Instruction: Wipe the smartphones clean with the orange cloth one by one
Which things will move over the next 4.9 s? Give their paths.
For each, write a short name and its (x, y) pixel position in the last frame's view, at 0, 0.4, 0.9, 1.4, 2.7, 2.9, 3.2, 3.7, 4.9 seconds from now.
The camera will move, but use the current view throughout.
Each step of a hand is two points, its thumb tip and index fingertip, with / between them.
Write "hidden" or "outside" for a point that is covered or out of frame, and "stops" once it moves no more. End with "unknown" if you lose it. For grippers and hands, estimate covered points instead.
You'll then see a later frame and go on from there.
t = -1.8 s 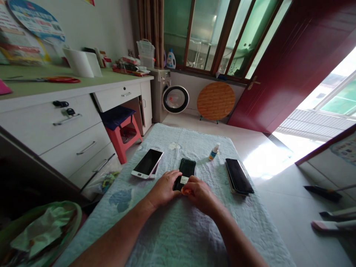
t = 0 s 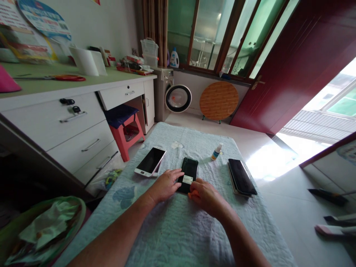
orange cloth: (193, 194) (188, 192) (190, 188) (190, 189) (190, 190) (194, 187) stops
right hand: (192, 195)/(191, 195) (188, 189)/(187, 192) (189, 184)/(186, 188) (191, 189)/(186, 192) (189, 189)/(188, 191) (190, 184)/(189, 184) (194, 182)/(192, 184) (194, 182)/(194, 184) (198, 191)/(191, 193)

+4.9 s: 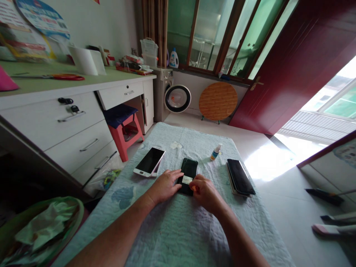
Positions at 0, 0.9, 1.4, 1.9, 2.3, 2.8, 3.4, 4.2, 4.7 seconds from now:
orange cloth: (194, 188) (196, 180) (196, 179) (194, 182) (194, 182) (193, 182) (192, 183) (196, 180) (193, 182)
right hand: (197, 191)/(191, 193) (198, 182)/(192, 180) (197, 181)/(191, 179) (198, 185)/(191, 185) (197, 184)/(191, 183) (195, 184)/(191, 183) (195, 185)/(191, 184) (197, 180)/(192, 181) (195, 181)/(190, 184)

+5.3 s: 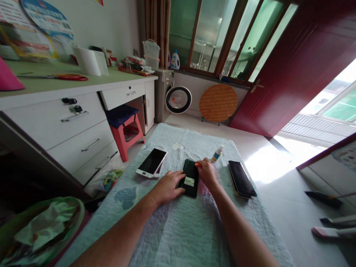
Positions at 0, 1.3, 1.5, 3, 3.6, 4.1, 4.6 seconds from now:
orange cloth: (198, 165) (199, 190) (198, 194) (188, 157) (198, 160) (189, 157) (185, 161)
right hand: (199, 166)/(195, 166) (200, 191)/(197, 196) (198, 194)/(197, 203) (191, 158)/(187, 159) (201, 161)/(198, 163) (191, 158)/(189, 160) (186, 160)/(184, 162)

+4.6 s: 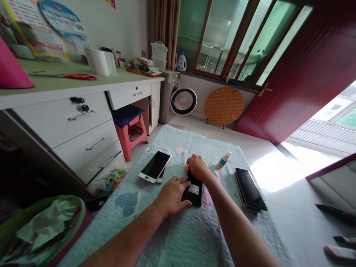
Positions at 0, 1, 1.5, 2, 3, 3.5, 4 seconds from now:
orange cloth: (189, 166) (196, 163) (205, 166) (196, 161) (187, 177) (191, 163) (187, 176)
right hand: (191, 165)/(188, 167) (198, 162)/(195, 163) (208, 167)/(205, 169) (199, 164)/(197, 165) (186, 177)/(186, 181) (193, 161)/(189, 163) (187, 174)/(186, 179)

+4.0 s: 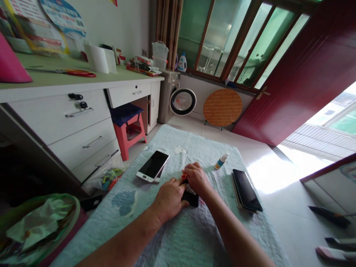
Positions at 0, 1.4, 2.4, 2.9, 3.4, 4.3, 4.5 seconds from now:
orange cloth: (185, 177) hidden hidden (186, 166) (184, 179) hidden hidden
left hand: (188, 204)/(188, 189) (186, 199)/(186, 172) (185, 199)/(187, 169) (186, 200)/(187, 169) (186, 201)/(186, 169) (181, 201)/(191, 171) (181, 203)/(192, 172)
right hand: (185, 174)/(183, 179) (181, 185)/(180, 190) (183, 186)/(179, 191) (188, 165)/(184, 168) (183, 181)/(179, 184) (180, 200)/(177, 206) (181, 201)/(181, 209)

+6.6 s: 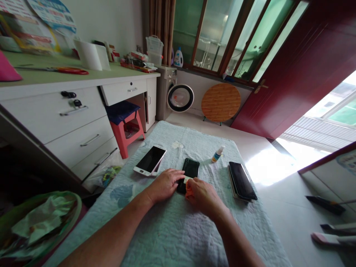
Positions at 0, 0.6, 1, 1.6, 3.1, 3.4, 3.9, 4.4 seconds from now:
orange cloth: (189, 191) (182, 190) (181, 191) (187, 191) (189, 187) (191, 180) (192, 186) (194, 180)
left hand: (175, 185)/(187, 178) (178, 184)/(189, 179) (180, 185)/(188, 179) (180, 185)/(187, 176) (181, 186)/(188, 178) (181, 187)/(188, 177) (181, 189)/(187, 177) (181, 193)/(187, 177)
right hand: (189, 193)/(189, 192) (182, 189)/(182, 187) (182, 189)/(182, 187) (189, 191)/(188, 192) (190, 185)/(188, 180) (192, 175)/(192, 175) (197, 188)/(192, 189) (200, 181)/(195, 180)

